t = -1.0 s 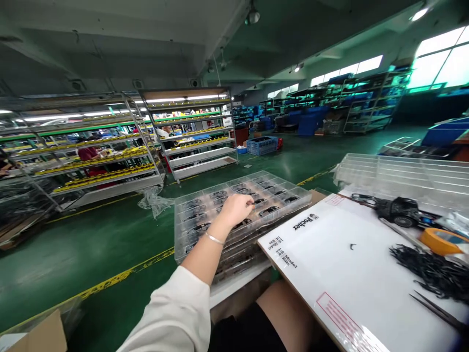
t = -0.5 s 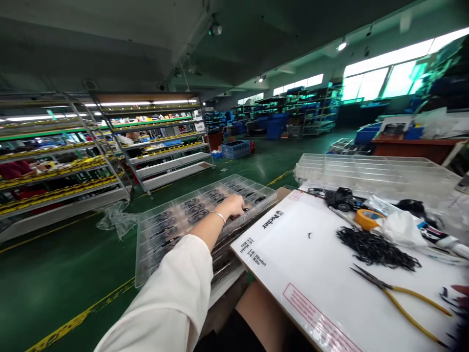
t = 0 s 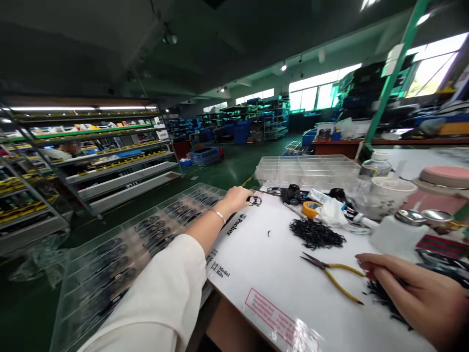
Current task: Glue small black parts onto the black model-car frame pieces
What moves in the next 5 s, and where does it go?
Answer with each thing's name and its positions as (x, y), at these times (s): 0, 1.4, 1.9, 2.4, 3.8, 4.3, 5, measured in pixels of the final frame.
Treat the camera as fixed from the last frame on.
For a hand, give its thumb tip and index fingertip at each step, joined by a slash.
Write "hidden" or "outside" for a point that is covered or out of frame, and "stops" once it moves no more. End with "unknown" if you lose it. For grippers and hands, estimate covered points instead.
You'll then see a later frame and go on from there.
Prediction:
black model-car frame: hidden hidden hidden hidden (188, 211) (182, 201) (254, 219)

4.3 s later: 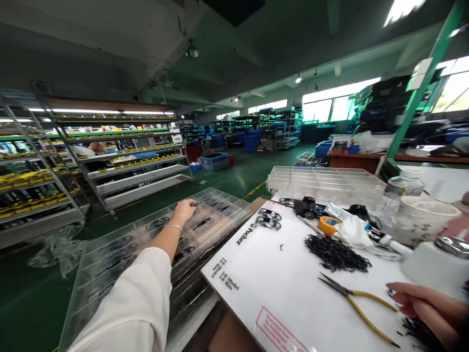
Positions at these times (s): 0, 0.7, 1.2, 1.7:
black model-car frame: (194, 205) (267, 230) (261, 231) (261, 231)
left hand: (200, 207)/(197, 205) (269, 233)/(266, 229) (298, 250)/(293, 248) (306, 237)/(304, 236)

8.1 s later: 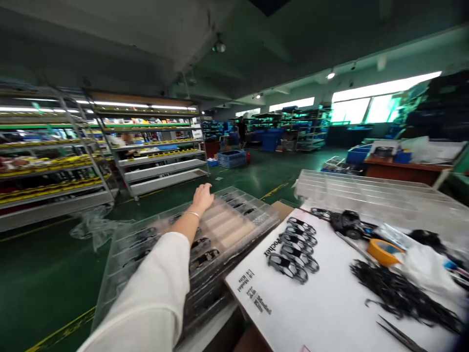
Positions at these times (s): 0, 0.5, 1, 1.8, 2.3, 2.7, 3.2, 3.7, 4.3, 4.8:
black model-car frame: hidden hidden (243, 177) (273, 274) (272, 271) (267, 267) stops
black model-car frame: hidden hidden hidden hidden hidden (249, 206) (251, 202) (305, 205) (350, 242) (347, 242)

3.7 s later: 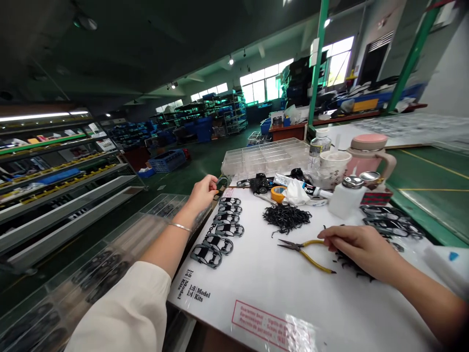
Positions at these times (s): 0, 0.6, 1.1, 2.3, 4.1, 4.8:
black model-car frame: (221, 186) (259, 199) stops
black model-car frame: hidden hidden hidden hidden (167, 207) (247, 203)
left hand: (216, 190)/(218, 183) (264, 201)/(263, 195) (280, 207)/(276, 202) (263, 199)/(261, 193) (170, 205)/(166, 207) (246, 204)/(248, 206)

